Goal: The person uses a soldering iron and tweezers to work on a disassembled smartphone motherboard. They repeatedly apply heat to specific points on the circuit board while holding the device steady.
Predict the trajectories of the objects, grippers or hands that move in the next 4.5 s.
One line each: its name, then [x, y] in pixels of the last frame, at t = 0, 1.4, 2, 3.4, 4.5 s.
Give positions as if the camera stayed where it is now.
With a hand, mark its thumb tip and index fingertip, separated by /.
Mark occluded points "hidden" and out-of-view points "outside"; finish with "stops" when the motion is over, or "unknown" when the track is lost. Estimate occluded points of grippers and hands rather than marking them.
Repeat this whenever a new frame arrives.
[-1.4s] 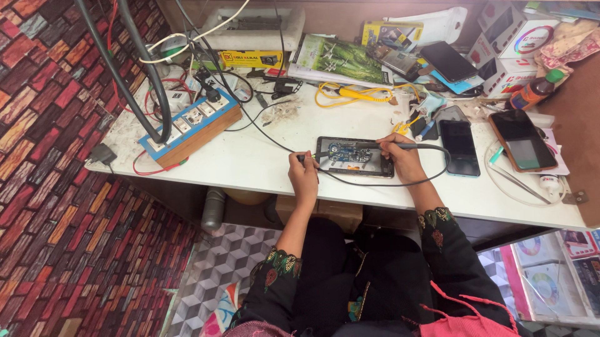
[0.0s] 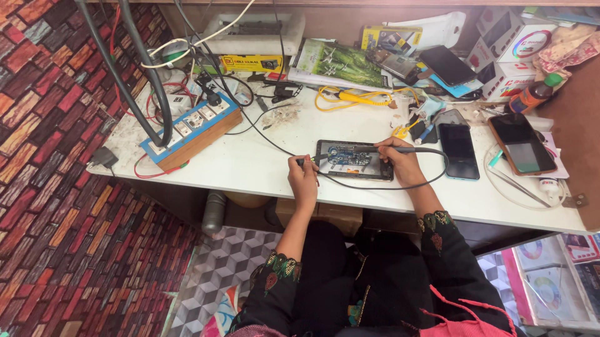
left hand: [308, 156]/[308, 160] [309, 157]/[309, 161] [309, 157]/[309, 161] [312, 158]/[312, 158] [319, 163]/[319, 159]
right hand: [381, 148]/[377, 148] [380, 148]/[376, 147] [380, 149]/[376, 148] [389, 138]/[384, 139] [389, 138]/[384, 140]

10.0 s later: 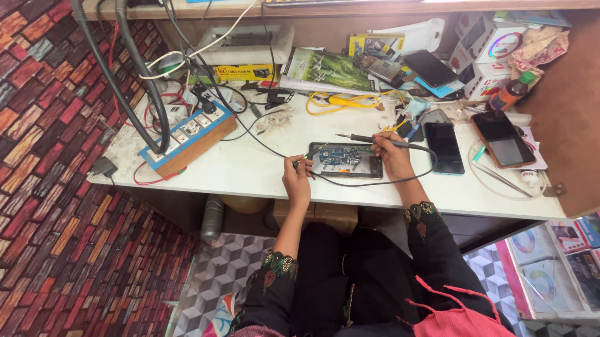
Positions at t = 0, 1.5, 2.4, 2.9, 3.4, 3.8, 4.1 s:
right hand: [378, 139]/[376, 137] [379, 140]/[376, 139] [378, 139]/[374, 142] [372, 149]/[369, 146] stops

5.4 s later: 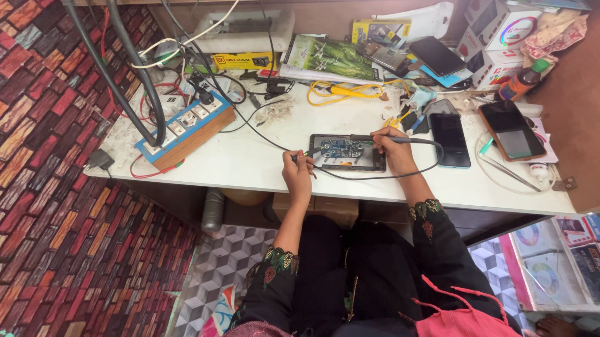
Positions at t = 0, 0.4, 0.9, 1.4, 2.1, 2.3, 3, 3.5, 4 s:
black tweezers: [307, 154] [307, 150] [312, 139] stops
left hand: [302, 151]/[303, 156] [300, 151]/[301, 154] [309, 144]/[310, 143] stops

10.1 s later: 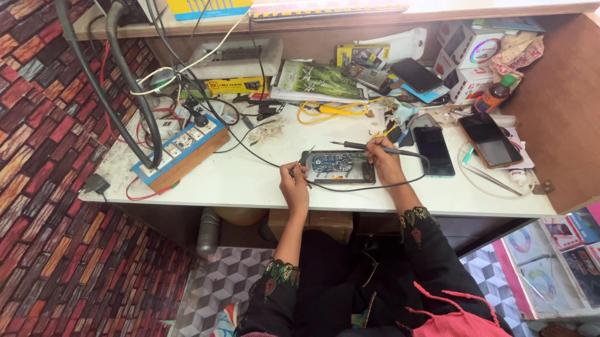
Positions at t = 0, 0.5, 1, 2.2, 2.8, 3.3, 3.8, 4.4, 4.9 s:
right hand: [371, 145]/[371, 145] [371, 145]/[370, 145] [370, 144]/[370, 144] [361, 155]/[361, 154] stops

